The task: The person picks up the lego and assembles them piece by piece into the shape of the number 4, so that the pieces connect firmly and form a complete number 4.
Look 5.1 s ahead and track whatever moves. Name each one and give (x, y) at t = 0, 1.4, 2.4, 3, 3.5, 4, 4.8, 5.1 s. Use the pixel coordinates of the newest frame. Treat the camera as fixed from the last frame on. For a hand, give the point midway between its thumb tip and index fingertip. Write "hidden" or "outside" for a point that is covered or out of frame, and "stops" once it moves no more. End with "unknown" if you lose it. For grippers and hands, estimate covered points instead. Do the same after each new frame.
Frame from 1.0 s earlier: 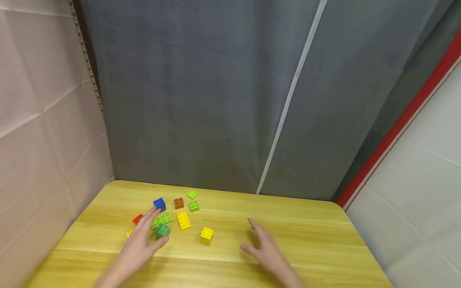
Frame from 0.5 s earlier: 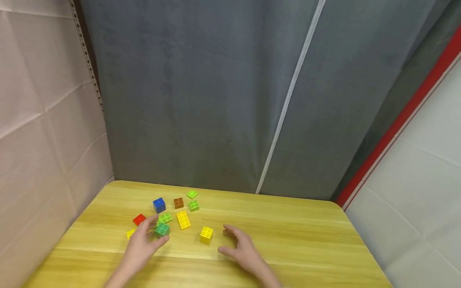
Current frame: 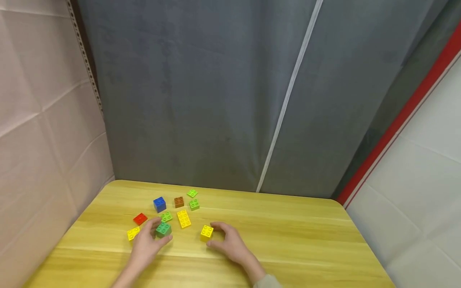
yellow square lego brick: (207, 233) (225, 241) (226, 242) (224, 246) stops
dark green square lego brick: (164, 230) (171, 231) (220, 232) (225, 233) stops
left hand: (163, 229) (171, 232) (223, 234) (227, 235) stops
right hand: (207, 235) (223, 245) (223, 245) (223, 244) (223, 244) (222, 244) (226, 241) (226, 242)

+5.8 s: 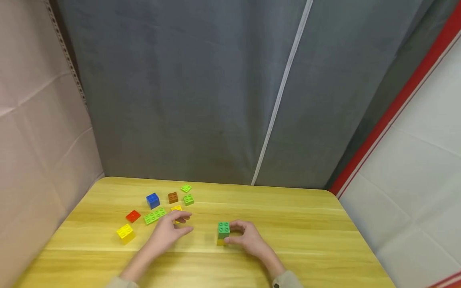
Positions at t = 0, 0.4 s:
left hand: (191, 223) (175, 208)

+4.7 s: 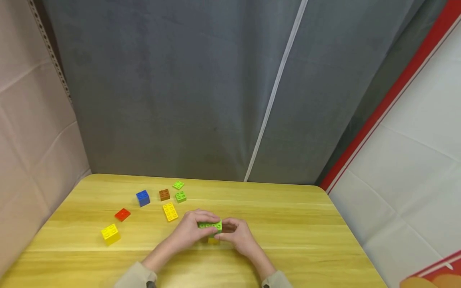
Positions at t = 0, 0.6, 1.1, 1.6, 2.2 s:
left hand: (219, 228) (219, 229) (219, 229) (218, 227) (178, 204)

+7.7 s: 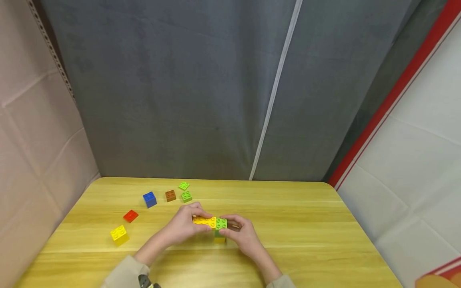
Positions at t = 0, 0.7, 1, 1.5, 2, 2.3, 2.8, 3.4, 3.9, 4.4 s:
left hand: (212, 225) (212, 226) (212, 226) (209, 224) (201, 223) (197, 224) (195, 223) (188, 225) (177, 224) (165, 215)

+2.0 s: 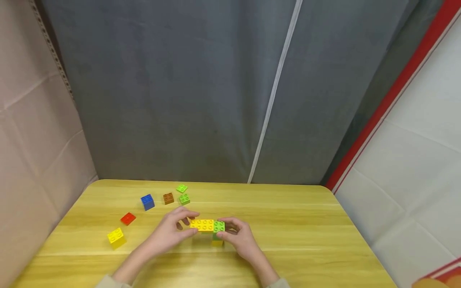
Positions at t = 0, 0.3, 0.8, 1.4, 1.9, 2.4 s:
left hand: (198, 225) (195, 226) (193, 225) (186, 227) (175, 226) (163, 217)

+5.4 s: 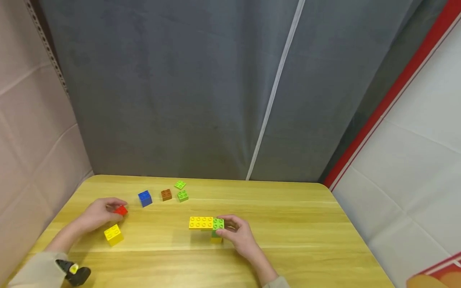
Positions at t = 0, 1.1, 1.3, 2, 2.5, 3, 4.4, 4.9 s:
red square lego plate: (121, 210) (146, 221) (150, 226) (159, 232) (164, 234) (164, 235) (175, 227) (178, 229)
left hand: (121, 213) (149, 222) (154, 228) (163, 235) (169, 236) (169, 237) (178, 229) (182, 229)

